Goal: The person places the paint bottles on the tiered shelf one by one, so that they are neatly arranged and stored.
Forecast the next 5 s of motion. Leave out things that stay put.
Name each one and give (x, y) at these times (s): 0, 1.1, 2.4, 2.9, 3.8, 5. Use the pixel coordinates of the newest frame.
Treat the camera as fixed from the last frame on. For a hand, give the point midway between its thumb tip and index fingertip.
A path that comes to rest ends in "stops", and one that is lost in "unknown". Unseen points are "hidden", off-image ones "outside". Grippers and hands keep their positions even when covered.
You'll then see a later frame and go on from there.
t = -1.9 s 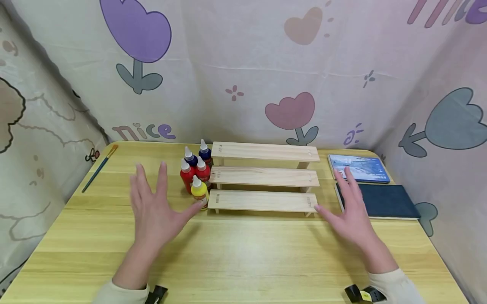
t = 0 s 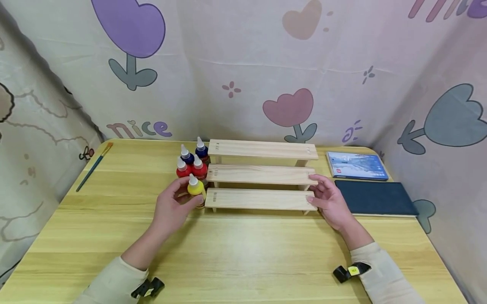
yellow paint bottle: (196, 190) (193, 189) (198, 154) (208, 132) (226, 129) (227, 129)
left hand: (192, 188) (188, 184) (193, 147) (204, 123) (223, 120) (190, 117)

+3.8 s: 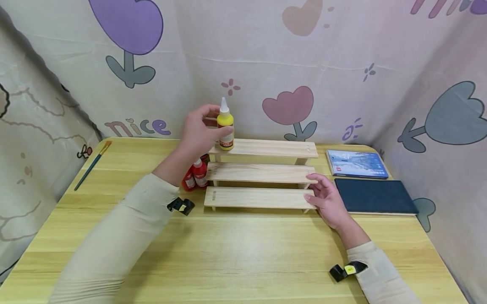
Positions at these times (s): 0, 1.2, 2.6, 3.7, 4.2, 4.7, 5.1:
left hand: (222, 119) (189, 116) (176, 164) (174, 169) (170, 171) (168, 175) (177, 175)

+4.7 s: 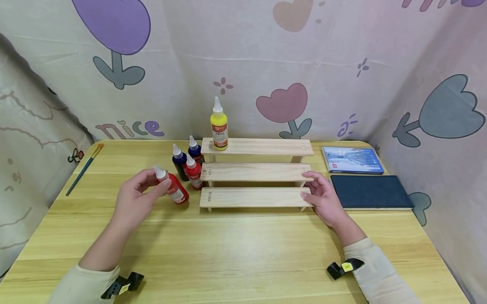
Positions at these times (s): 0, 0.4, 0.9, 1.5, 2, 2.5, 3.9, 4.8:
red paint bottle: (174, 187) (182, 186) (204, 179) (232, 166) (253, 147) (274, 131) (299, 129) (300, 129)
left hand: (161, 178) (169, 177) (192, 170) (225, 155) (250, 133) (276, 115) (305, 115) (302, 116)

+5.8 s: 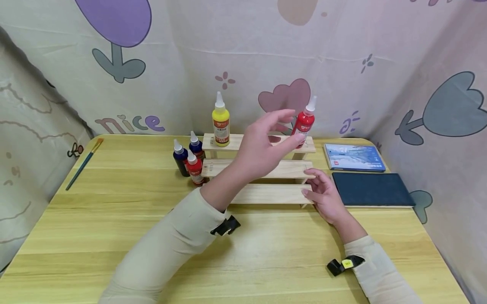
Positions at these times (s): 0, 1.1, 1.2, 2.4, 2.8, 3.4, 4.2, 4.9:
dark blue paint bottle: (180, 159) (180, 159) (180, 159) (181, 160) (178, 159) (176, 159) (168, 170) (174, 175)
left hand: (295, 124) (184, 122) (173, 122) (172, 148) (167, 147) (165, 149) (156, 159) (160, 164)

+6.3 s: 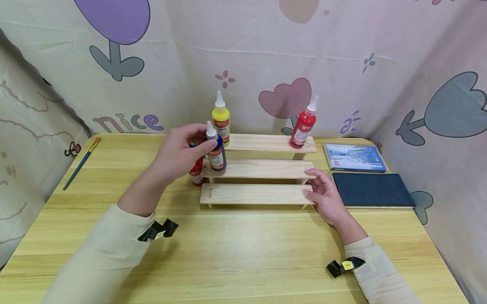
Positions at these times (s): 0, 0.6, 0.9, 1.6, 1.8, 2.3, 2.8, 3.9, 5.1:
red paint bottle: (196, 174) (196, 174) (196, 174) (196, 174) (196, 174) (196, 174) (195, 168) (191, 175) (213, 186)
left hand: (210, 137) (219, 142) (219, 142) (195, 140) (186, 141) (184, 154) (188, 160) (177, 165) (197, 179)

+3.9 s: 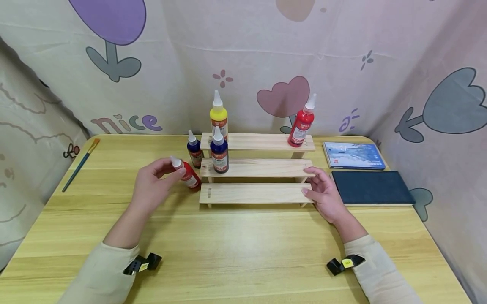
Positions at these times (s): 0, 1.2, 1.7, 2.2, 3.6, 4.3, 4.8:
red paint bottle: (187, 175) (207, 186) (231, 185) (246, 177) (290, 150) (300, 154) (301, 154)
left hand: (175, 166) (195, 179) (222, 179) (239, 170) (292, 134) (306, 140) (307, 141)

